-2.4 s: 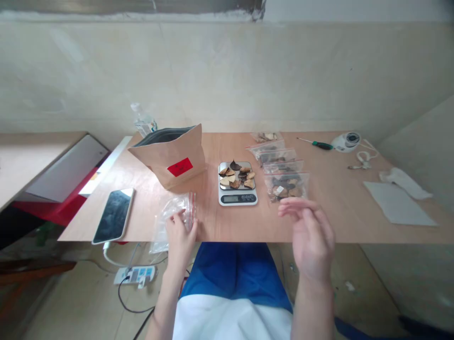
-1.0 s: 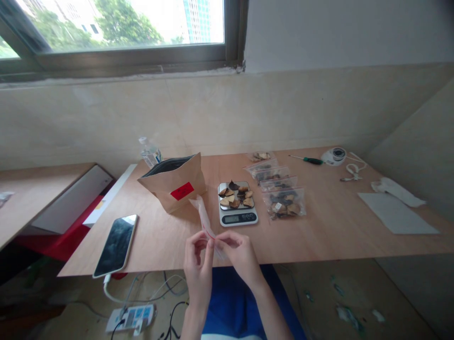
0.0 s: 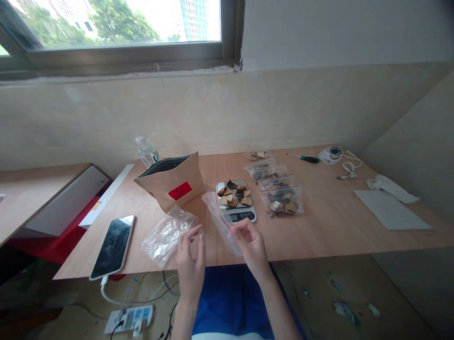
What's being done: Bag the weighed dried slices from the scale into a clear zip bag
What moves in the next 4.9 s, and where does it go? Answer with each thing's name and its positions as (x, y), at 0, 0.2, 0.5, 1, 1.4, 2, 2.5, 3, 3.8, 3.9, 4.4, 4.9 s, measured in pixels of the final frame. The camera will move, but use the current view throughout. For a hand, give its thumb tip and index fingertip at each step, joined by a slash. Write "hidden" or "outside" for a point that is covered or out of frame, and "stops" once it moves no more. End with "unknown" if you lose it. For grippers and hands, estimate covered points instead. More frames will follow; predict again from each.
clear zip bag: (222, 223) (215, 221) (227, 220) (224, 227) (202, 220) (207, 222) (212, 221) (214, 222) (211, 213) stops
left hand: (202, 236)/(201, 225) (219, 240)/(213, 222) (220, 241)/(221, 234) (200, 236)/(198, 236) (193, 225)/(193, 227) (202, 221)/(201, 225) (206, 220)/(206, 225) (208, 222)/(207, 228) unknown
right hand: (232, 228)/(234, 233) (231, 227)/(226, 229) (224, 232)/(221, 235) (249, 217)/(247, 223) (240, 201)/(238, 190) (243, 196)/(240, 195) (246, 193)/(244, 192) (251, 186)/(251, 187) (233, 186)/(225, 185) (229, 191)/(224, 186) (222, 202)/(223, 193) (225, 196)/(227, 191)

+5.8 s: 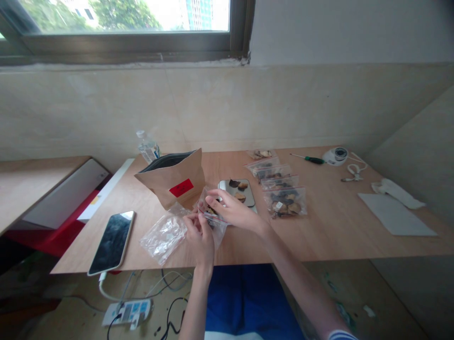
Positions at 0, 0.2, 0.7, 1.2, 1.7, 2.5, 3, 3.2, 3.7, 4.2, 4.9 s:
clear zip bag: (212, 215) (209, 211) (209, 212) (215, 214) (213, 215) (215, 212) (217, 221) (220, 228) (235, 227) (237, 224) (240, 225)
pile of dried slices: (214, 203) (208, 209) (209, 210) (213, 211) (213, 213) (215, 212) (220, 223) (222, 231) (236, 232) (237, 229) (240, 229)
left hand: (202, 214)/(201, 219) (198, 214)/(197, 219) (197, 214)/(198, 219) (202, 214)/(202, 218) (197, 217)/(198, 220) (200, 213)/(200, 217) (201, 212)/(200, 217) (211, 210)/(212, 217) (218, 218)/(223, 219) (217, 211)/(216, 214) (218, 213)/(218, 213)
right hand: (208, 198)/(206, 195) (224, 189)/(216, 184) (239, 192)/(240, 185) (239, 181)/(235, 181) (232, 179)/(225, 175) (230, 181)/(228, 179) (235, 198)/(226, 189) (232, 211)/(229, 198) (256, 206)/(257, 211) (263, 212)/(259, 209) (264, 211)/(260, 210)

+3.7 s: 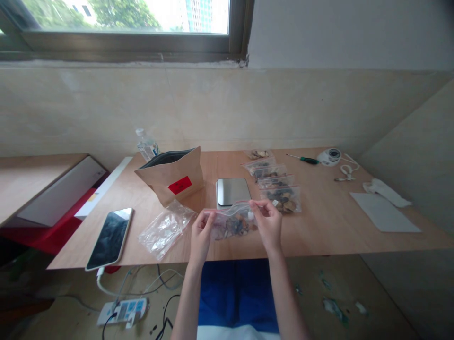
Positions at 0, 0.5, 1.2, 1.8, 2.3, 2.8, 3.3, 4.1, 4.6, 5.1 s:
left hand: (215, 214)/(220, 215) (214, 207)/(214, 210) (216, 209)/(216, 210) (216, 211)/(216, 210) (214, 211)/(213, 210) (216, 212)/(217, 210) (220, 213)/(220, 212) (224, 215)/(224, 213) (224, 214)/(224, 213) (227, 217)/(227, 216)
right hand: (252, 202)/(253, 208) (259, 208)/(255, 206) (260, 208)/(256, 207) (262, 209)/(258, 208) (262, 209)/(257, 208) (259, 210)/(256, 208) (258, 210)/(257, 209) (252, 212)/(250, 211) (252, 212)/(250, 213) (248, 215)/(247, 214)

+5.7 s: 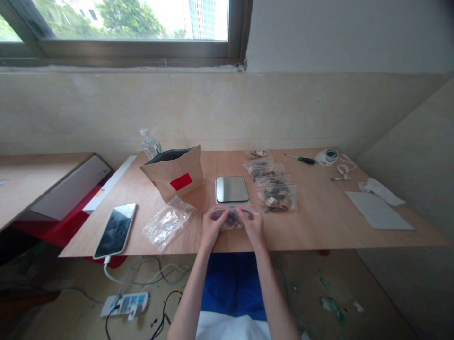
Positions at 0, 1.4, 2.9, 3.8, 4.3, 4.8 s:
clear zip bag: (232, 219) (239, 207) (281, 202) stops
brown paper pouch with red label: (175, 173) (175, 173) (177, 173) (196, 187) (190, 188) (193, 186)
pile of dried slices: (232, 222) (239, 210) (282, 206) stops
left hand: (228, 211)/(228, 212) (231, 193)/(236, 199) (163, 152)/(163, 149) (180, 189)/(184, 182) (187, 194)/(190, 187) (181, 186)/(185, 181)
right hand: (238, 209)/(236, 209) (253, 193)/(245, 199) (268, 194)/(277, 187) unknown

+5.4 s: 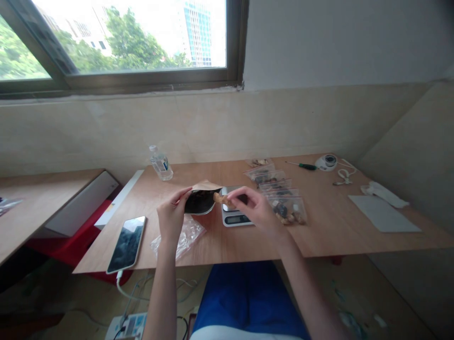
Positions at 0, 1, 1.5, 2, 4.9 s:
handful of dried slices: (222, 199) (237, 198) stops
left hand: (189, 193)/(192, 189) (190, 193)/(192, 189) (191, 193)/(193, 189) (190, 194)/(192, 189) (197, 201)/(197, 196)
right hand: (232, 199)/(228, 198) (244, 194)/(237, 186) (243, 193)/(236, 190) (242, 190)/(240, 184) (187, 194)/(181, 198)

